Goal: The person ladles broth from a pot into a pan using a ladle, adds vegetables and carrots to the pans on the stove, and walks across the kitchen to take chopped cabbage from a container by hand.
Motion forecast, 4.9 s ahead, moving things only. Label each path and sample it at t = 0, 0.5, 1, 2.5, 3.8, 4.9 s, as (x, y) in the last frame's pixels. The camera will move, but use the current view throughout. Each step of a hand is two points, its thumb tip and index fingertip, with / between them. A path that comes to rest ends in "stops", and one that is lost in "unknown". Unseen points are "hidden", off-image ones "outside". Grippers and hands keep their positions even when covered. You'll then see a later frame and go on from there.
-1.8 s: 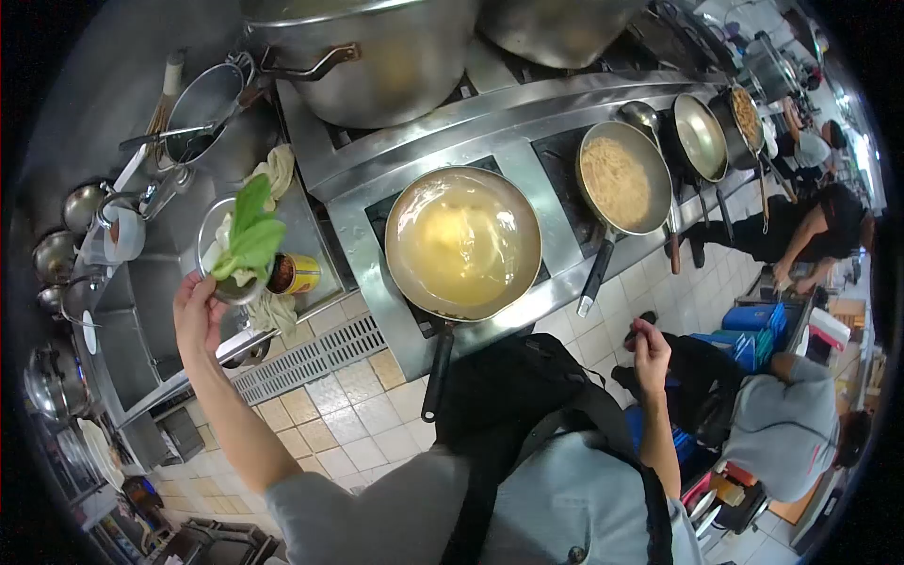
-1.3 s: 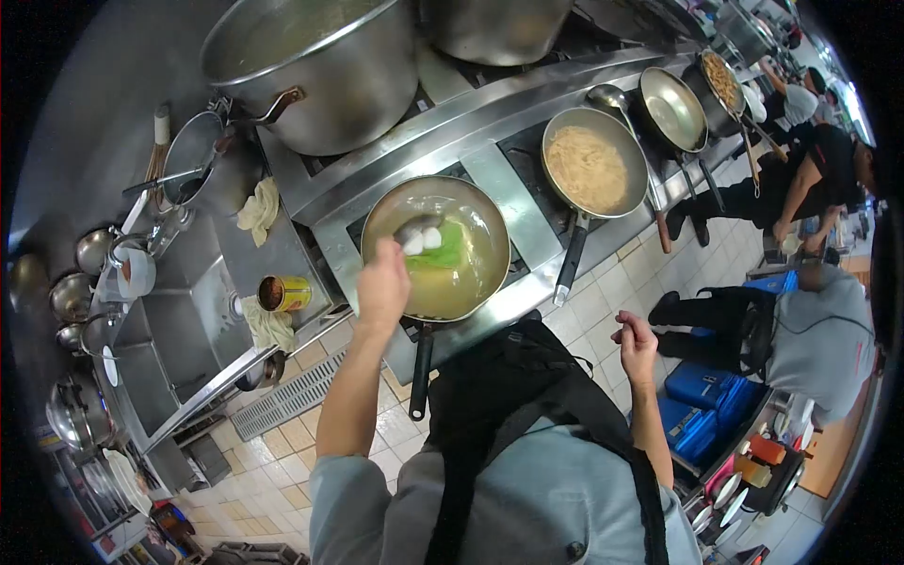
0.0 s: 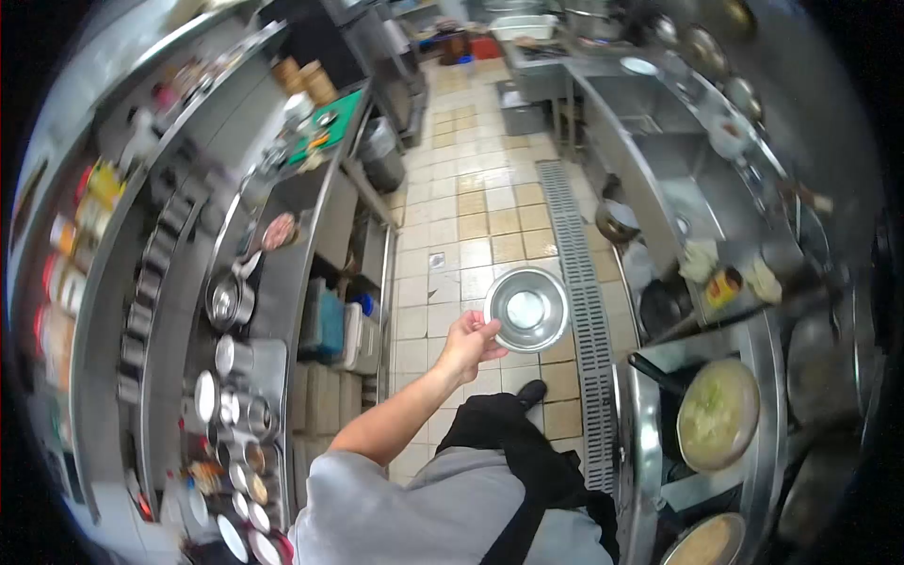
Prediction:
small steel bowl: (527, 309) (275, 277) (225, 271) hidden hidden hidden
left hand: (497, 318)/(489, 319) (279, 298)/(276, 299) (289, 263)/(294, 270) (717, 306)/(717, 308) (777, 206)/(788, 192) (714, 288)/(701, 276)
right hand: (600, 483)/(598, 481) (579, 423)/(581, 421) (504, 357)/(508, 353) (523, 517)/(526, 517) (533, 520)/(531, 522) (541, 507)/(544, 507)

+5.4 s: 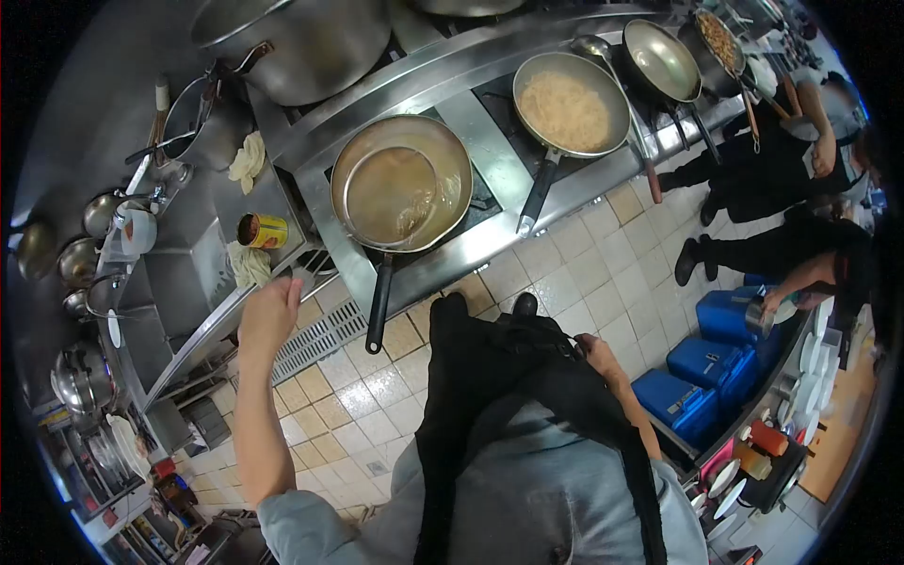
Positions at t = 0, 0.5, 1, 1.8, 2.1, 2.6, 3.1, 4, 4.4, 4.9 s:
long-handled mesh strainer: (390, 195) (325, 196) (101, 214) hidden hidden hidden hidden hidden hidden hidden
left hand: (300, 278)/(289, 292) (320, 349)/(333, 359) (123, 272)/(110, 250) (154, 180)/(143, 143) (246, 264)/(258, 242) (496, 299)/(491, 293) (493, 264)/(486, 264) (493, 255)/(492, 257) (490, 261)/(488, 264) (540, 305)/(537, 299)
right hand: (578, 343)/(576, 335) (595, 336)/(591, 331) (556, 310)/(554, 302) (540, 361)/(542, 353) (553, 329)/(556, 321) (616, 333)/(615, 328) (577, 352)/(577, 348) (573, 345)/(571, 342) (574, 340)/(573, 337) (595, 351)/(595, 347)

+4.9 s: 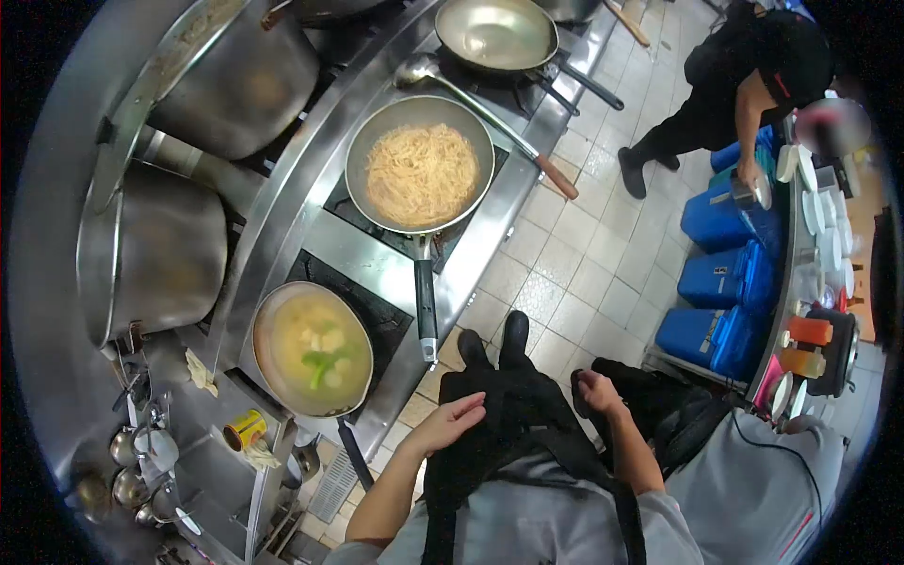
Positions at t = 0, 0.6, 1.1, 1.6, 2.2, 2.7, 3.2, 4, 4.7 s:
left hand: (482, 408)/(484, 391) (439, 492)/(445, 449) (422, 489)/(420, 436) (471, 445)/(484, 398) (641, 449)/(662, 419) (660, 512)/(656, 502) outside outside unknown
right hand: (582, 381)/(581, 373) (578, 366)/(577, 356) (589, 376)/(588, 368) (594, 411)/(594, 407) (618, 440)/(616, 434) (568, 504)/(568, 499) (488, 555)/(488, 551) outside outside

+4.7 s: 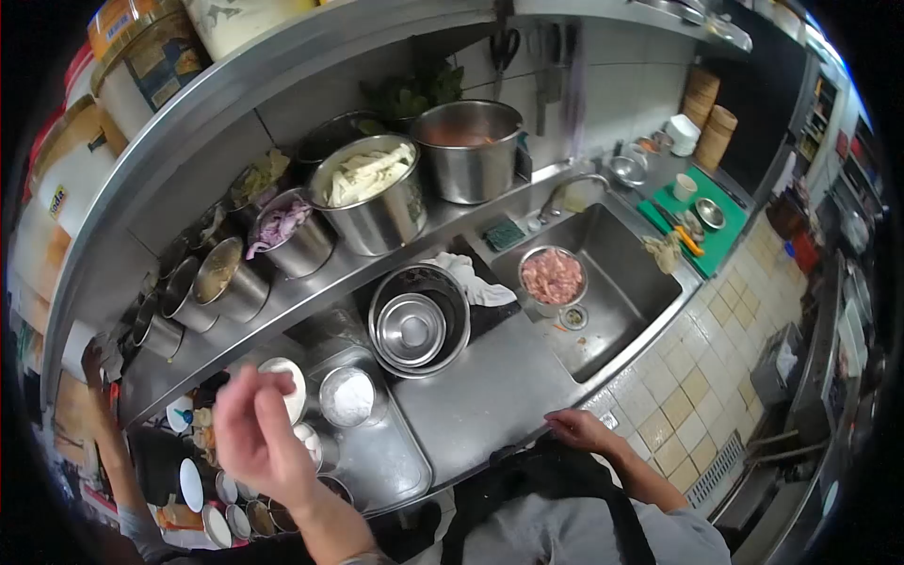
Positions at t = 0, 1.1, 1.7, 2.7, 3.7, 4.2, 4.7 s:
left hand: (260, 388)/(244, 363) (482, 194)/(474, 173) (317, 184)/(310, 171) (430, 342)/(431, 327) (677, 407)/(674, 394) (683, 370)/(674, 365) (735, 320)/(730, 317)
right hand: (553, 422)/(548, 414) (578, 361)/(572, 358) (572, 372)/(569, 366) (544, 278)/(527, 256) (705, 463)/(705, 455) (717, 417)/(711, 415) (752, 394)/(749, 395)

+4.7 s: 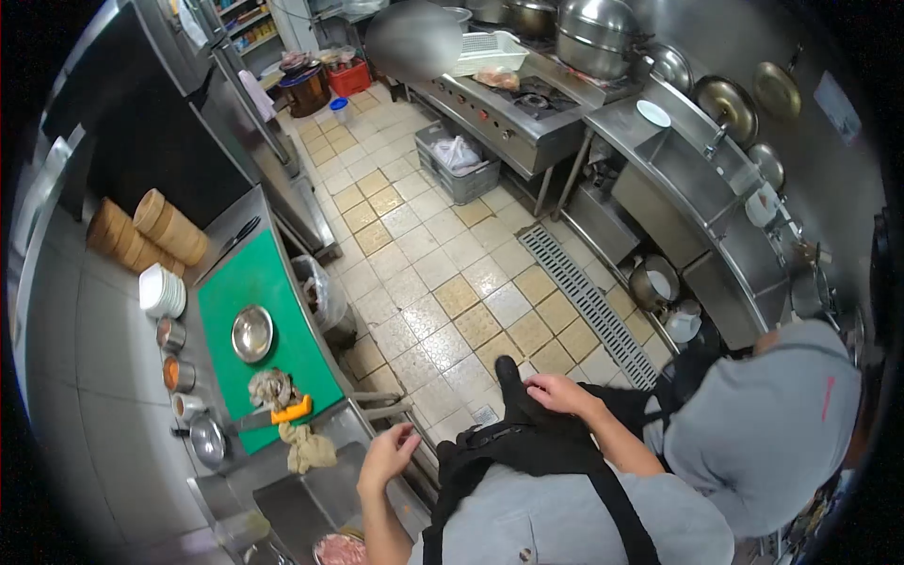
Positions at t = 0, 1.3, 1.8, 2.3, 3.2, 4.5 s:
left hand: (419, 434)/(410, 422) (294, 169)/(292, 176) (288, 156)/(289, 161) (300, 164)/(300, 169) (312, 53)/(312, 56) (388, 35)/(390, 31)
right hand: (531, 387)/(527, 380) (407, 144)/(412, 148) (412, 151)/(417, 155) (339, 70)/(342, 74) (374, 59)/(375, 63) (367, 48)/(369, 52)

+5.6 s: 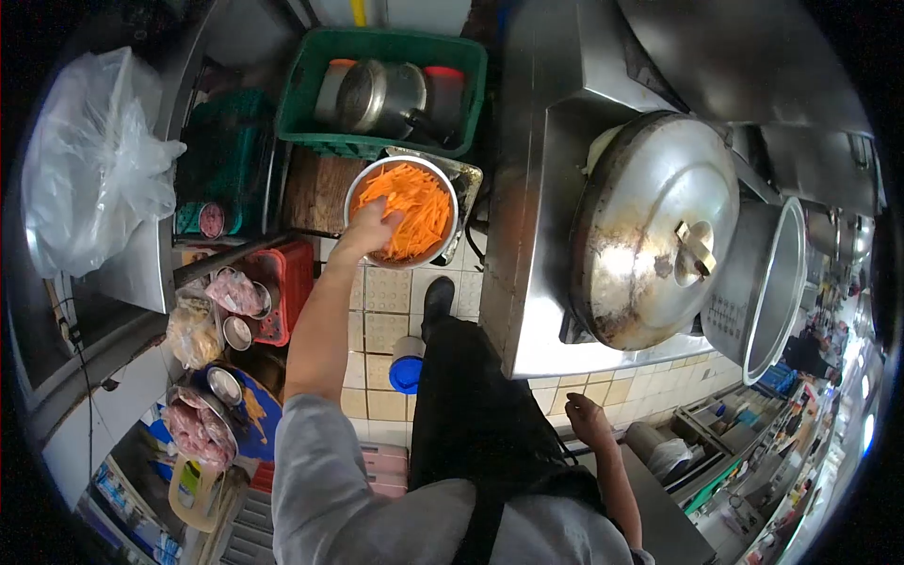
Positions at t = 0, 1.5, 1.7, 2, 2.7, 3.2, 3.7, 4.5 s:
handful of carrot strips: (391, 209) (383, 202) (430, 219) (805, 425) (795, 414) (804, 406) (820, 356) (831, 339)
left hand: (399, 214)/(390, 210) (402, 197)/(392, 202) (435, 204)/(440, 172) (785, 413)/(798, 378) (797, 403)/(792, 407) (804, 400)/(801, 401) (820, 350)/(816, 353) (831, 335)/(828, 336)
right hand: (569, 403)/(570, 395) (596, 437)/(593, 427) (612, 448)/(607, 440) (628, 465)/(621, 463) (699, 469)/(695, 466) (718, 442)/(716, 440) (763, 386)/(759, 386) (765, 386)/(763, 385)

